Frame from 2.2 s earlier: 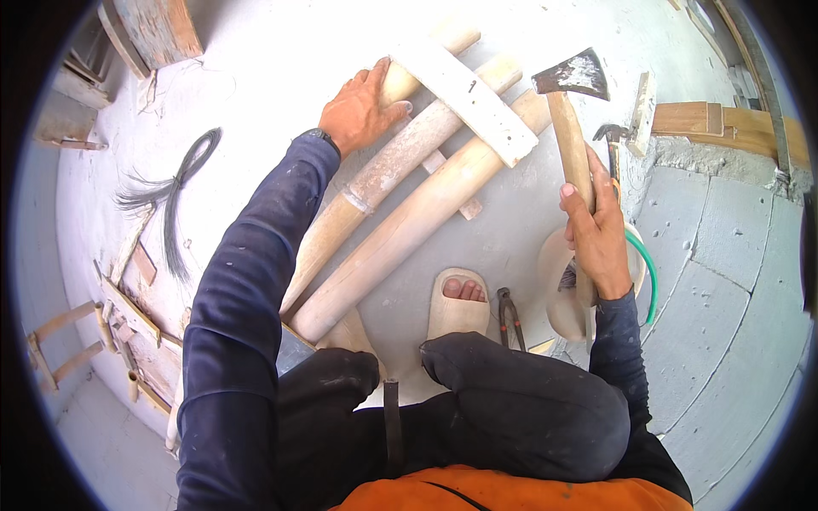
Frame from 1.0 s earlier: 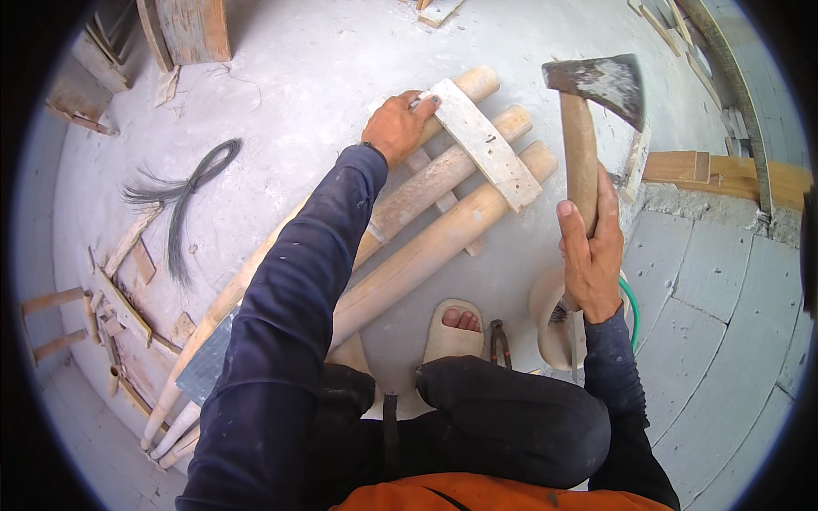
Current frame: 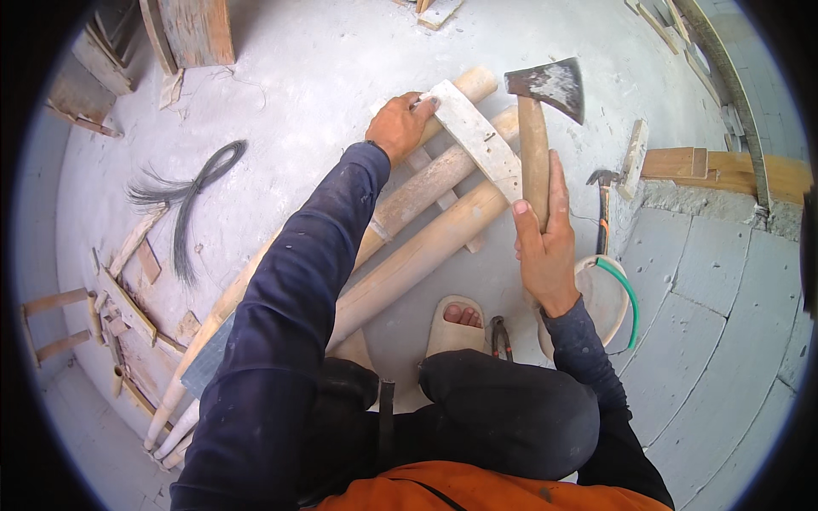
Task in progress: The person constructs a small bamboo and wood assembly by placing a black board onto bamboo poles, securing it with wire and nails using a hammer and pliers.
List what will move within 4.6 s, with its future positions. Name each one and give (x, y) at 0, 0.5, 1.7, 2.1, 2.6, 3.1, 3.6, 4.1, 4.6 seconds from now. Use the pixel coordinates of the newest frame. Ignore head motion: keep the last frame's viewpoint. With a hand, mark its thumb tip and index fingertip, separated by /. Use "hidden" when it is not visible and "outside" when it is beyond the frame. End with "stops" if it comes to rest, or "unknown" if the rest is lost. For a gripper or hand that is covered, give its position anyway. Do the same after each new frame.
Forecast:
wooden-handled hatchet: (534, 156) (524, 182) (588, 155) (517, 180) (512, 189) (508, 191) (547, 159) (511, 281) (486, 309)
left hand: (435, 102)/(415, 101) (436, 102)/(417, 98) (435, 103)/(421, 102) (434, 100)/(418, 98) (435, 102)/(418, 101) (432, 101)/(415, 99) (435, 109)/(417, 109) (424, 114)/(411, 101) (354, 156)/(347, 134)
right hand: (525, 209)/(556, 167) (522, 211)/(540, 179) (590, 178)/(601, 149) (518, 212)/(536, 166) (510, 215)/(523, 187) (506, 216)/(527, 179) (533, 214)/(555, 174) (504, 308)/(520, 279) (472, 350)/(485, 327)

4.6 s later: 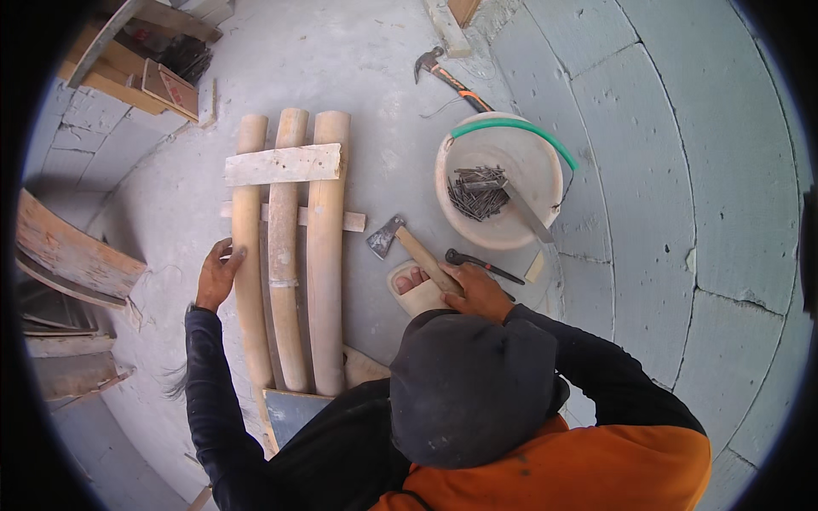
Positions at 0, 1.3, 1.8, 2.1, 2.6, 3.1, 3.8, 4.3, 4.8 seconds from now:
wooden-handled hatchet: (422, 258) (427, 261) (427, 261) (427, 261) (427, 261) (427, 261) (451, 243) (299, 200) (340, 179)
small steel nail: hidden hidden hidden hidden (476, 156) (367, 196) (231, 183) (233, 185) (241, 170)
left hand: (243, 251)/(233, 240) (239, 271)/(237, 268) (236, 268)/(233, 263) (237, 267)/(234, 262) (236, 256)/(224, 243) (355, 213)/(356, 201) (230, 184)/(234, 183) (230, 187)/(235, 183) (241, 167)/(243, 162)
right hand: (448, 298)/(446, 270) (491, 205)/(480, 191) (477, 193)/(465, 182) (461, 195)/(462, 183) (471, 152)/(466, 155) (363, 184)/(361, 187) (456, 268)/(454, 242) (319, 216)/(300, 186) (350, 216)/(355, 197)

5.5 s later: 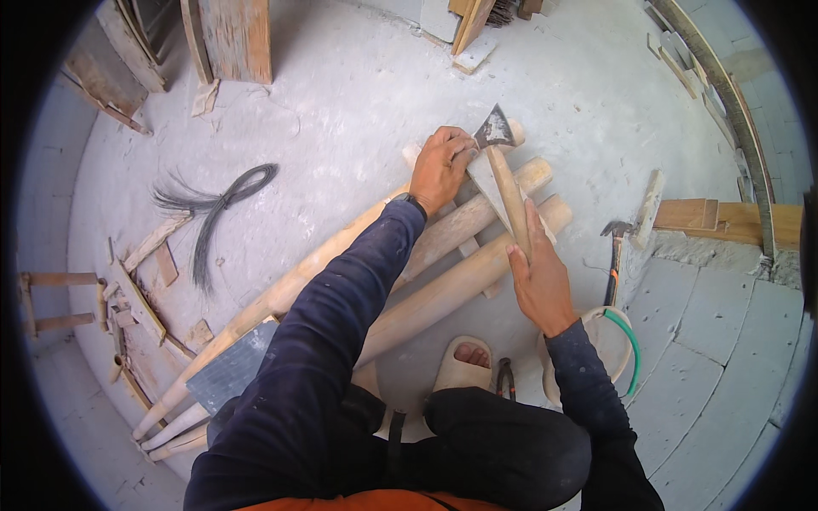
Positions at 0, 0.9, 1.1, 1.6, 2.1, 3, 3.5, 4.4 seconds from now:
wooden-handled hatchet: (510, 194) (613, 168) (507, 198) (505, 200) (506, 199) (594, 183) (498, 202) (512, 189)
left hand: (472, 153)/(470, 144) (444, 196)/(435, 155) (449, 195)/(437, 154) (447, 195)/(437, 154) (448, 196)/(437, 153) (449, 197)/(439, 156) (448, 194)/(438, 153) (378, 197)/(373, 175)
right hand: (516, 246)/(537, 202) (552, 243)/(581, 208) (516, 237)/(539, 205) (511, 235)/(546, 195) (506, 239)/(536, 194) (539, 237)/(583, 197) (510, 239)/(541, 192) (508, 241)/(528, 201)

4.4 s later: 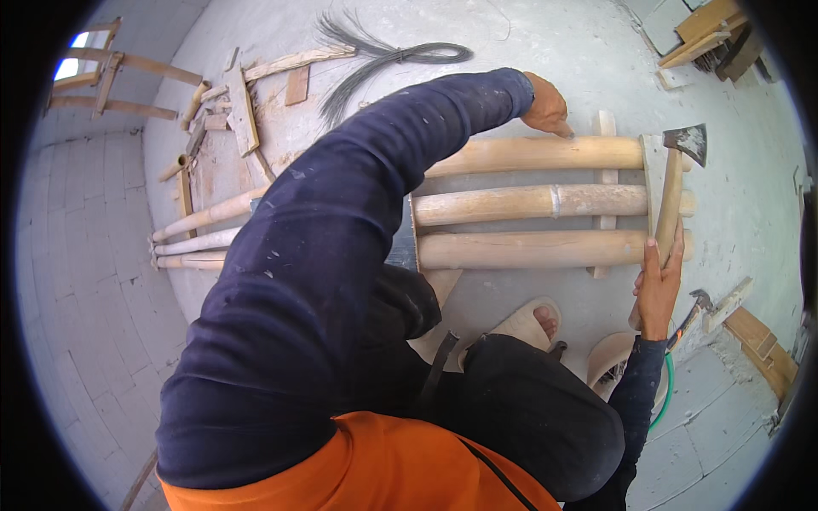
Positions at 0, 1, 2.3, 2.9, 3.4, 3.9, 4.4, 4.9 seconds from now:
wooden-handled hatchet: (670, 198) (527, 211) (522, 197) stops
black plywood board: (401, 243) (330, 226) (334, 241) stops
left hand: (558, 132)/(558, 113) (409, 185)/(387, 164) (384, 216)/(372, 203) (380, 209)/(379, 189) (368, 212)/(374, 191) (369, 214)/(375, 191) (372, 213)/(374, 190) (365, 205)/(361, 183)
right hand: (650, 235)/(674, 217) (535, 259)/(547, 235) (537, 217)/(559, 212) (395, 182)/(401, 196) (399, 193)/(397, 203) (399, 197)/(394, 209) (400, 193)/(395, 203) (412, 187)/(398, 203)

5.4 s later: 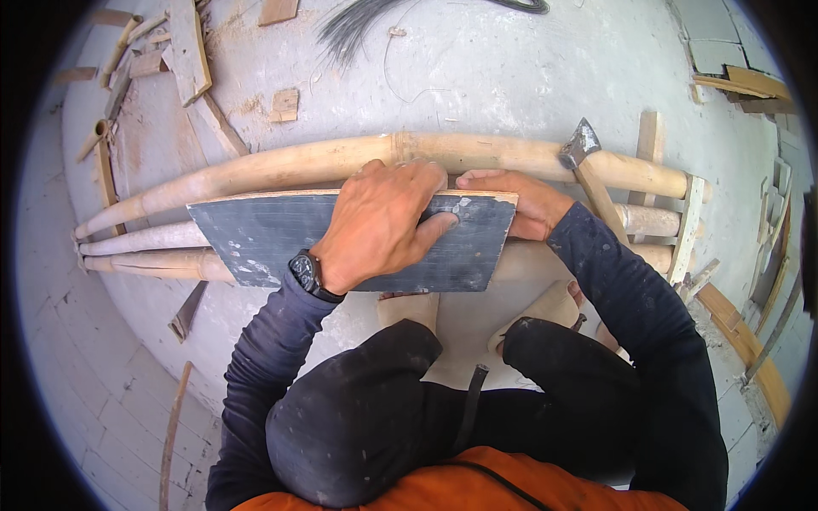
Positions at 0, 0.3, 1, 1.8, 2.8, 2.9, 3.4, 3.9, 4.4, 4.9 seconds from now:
orange and black claw hammer: (674, 294) (674, 294) (674, 294) (674, 294) (666, 282) (665, 283) (671, 280) (635, 294) (526, 326) (493, 318)
black plywood board: (355, 241) (353, 240) (356, 232) (363, 236) (360, 220) (356, 221) (355, 225) (355, 220) (388, 235) (367, 221)
left hand: (446, 221)/(429, 189) (446, 218)/(432, 186) (471, 216)/(454, 180) (447, 253)/(469, 221) (442, 261)/(458, 238) (445, 262)/(459, 241) (449, 255)/(458, 243) (461, 251)/(469, 236) (475, 243)/(485, 224) (509, 231)/(525, 222)
right hand: (462, 175)/(452, 190) (467, 177)/(454, 190) (524, 206)/(515, 216) (537, 357)/(554, 356) (647, 300)/(648, 299) (648, 297)/(647, 297) (665, 289)/(660, 298) unknown

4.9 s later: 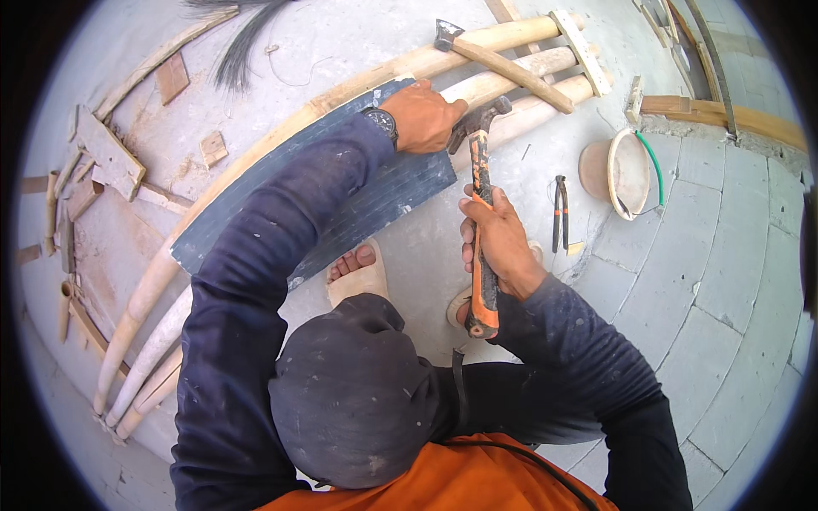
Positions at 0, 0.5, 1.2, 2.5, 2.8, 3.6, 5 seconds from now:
orange and black claw hammer: (482, 204) (471, 207) (469, 209) (492, 217) (446, 238) (568, 216) (288, 307)
black plywood board: (326, 192) (313, 166) (307, 184) (307, 184) (307, 184) (305, 210) (277, 236)
left hand: (439, 123)/(447, 111) (422, 160)/(420, 133) (456, 230)/(491, 265) (524, 224)/(557, 261) (429, 286)/(443, 332) (431, 166)/(351, 148) (260, 317)/(277, 306)
right hand: (464, 203)/(466, 199) (460, 201)/(460, 211) (452, 192)/(450, 213) (469, 206)/(476, 221) (430, 235)/(434, 250) (552, 204)/(567, 217) (290, 328)/(306, 288)

